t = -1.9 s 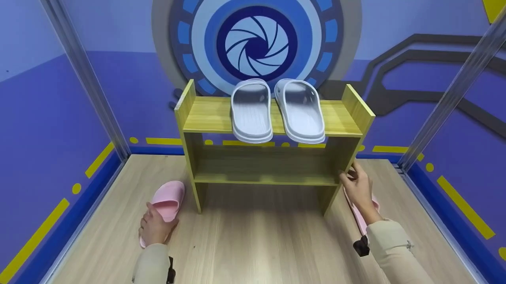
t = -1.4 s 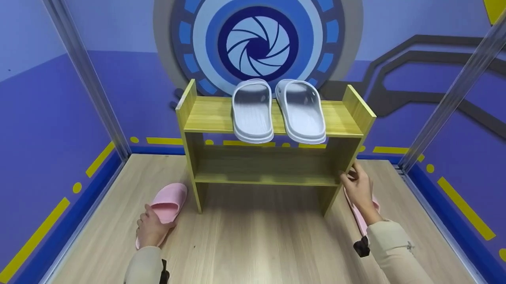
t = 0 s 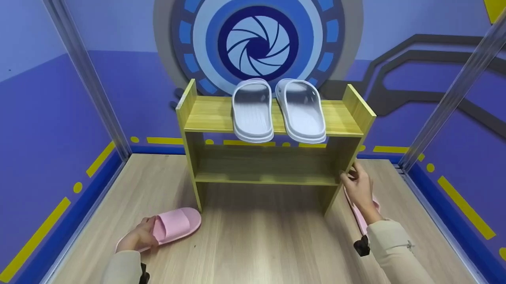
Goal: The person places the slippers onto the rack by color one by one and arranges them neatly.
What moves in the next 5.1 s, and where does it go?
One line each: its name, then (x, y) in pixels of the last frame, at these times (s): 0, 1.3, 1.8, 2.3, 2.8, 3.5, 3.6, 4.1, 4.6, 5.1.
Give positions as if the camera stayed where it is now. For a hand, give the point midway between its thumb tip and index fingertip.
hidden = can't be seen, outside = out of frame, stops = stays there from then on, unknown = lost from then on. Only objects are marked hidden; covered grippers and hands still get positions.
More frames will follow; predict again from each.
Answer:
pink slipper: (164, 228) (192, 222) (207, 211) (219, 194) (226, 181) (228, 174) (229, 173) (227, 174) (223, 178) (228, 177)
left hand: (158, 234) (186, 226) (201, 216) (210, 201) (218, 192) (224, 185) (225, 185) (220, 187) (206, 197) (213, 199)

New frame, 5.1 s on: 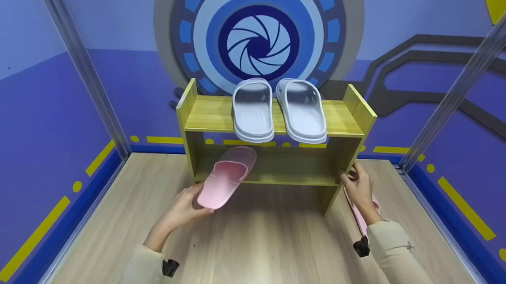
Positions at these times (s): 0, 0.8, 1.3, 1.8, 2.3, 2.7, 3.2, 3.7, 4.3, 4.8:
pink slipper: (228, 177) (238, 172) (245, 169) stops
left hand: (213, 199) (237, 194) (243, 190) (245, 188) (228, 173) (194, 152) (198, 153) (197, 156) stops
right hand: (345, 167) (345, 168) (346, 168) (346, 167) (345, 169) (346, 168) (345, 168) (345, 168) (347, 170) (359, 200)

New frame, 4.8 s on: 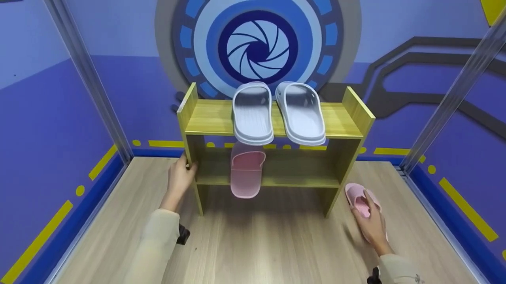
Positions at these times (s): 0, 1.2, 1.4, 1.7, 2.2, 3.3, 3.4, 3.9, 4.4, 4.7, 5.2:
pink slipper: (366, 209) (366, 210) (366, 209) (366, 210) (369, 214) (366, 227) (365, 228) (351, 233) (336, 231) (327, 228) (315, 220)
right hand: (360, 201) (369, 219) (370, 219) (374, 220) (383, 223) (379, 230) (377, 231) (363, 234) (346, 233) (338, 231) (330, 224)

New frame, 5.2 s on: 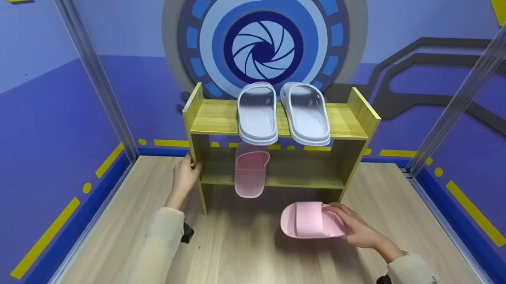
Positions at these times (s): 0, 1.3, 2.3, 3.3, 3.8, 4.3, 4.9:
pink slipper: (319, 221) (309, 191) (310, 177) (314, 177) (316, 177) (305, 173) (297, 170)
right hand: (334, 225) (326, 203) (322, 191) (329, 194) (335, 199) (323, 197) (314, 194)

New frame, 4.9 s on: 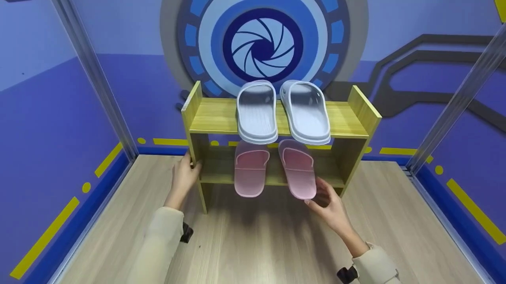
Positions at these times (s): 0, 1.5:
right hand: (314, 193) (332, 193)

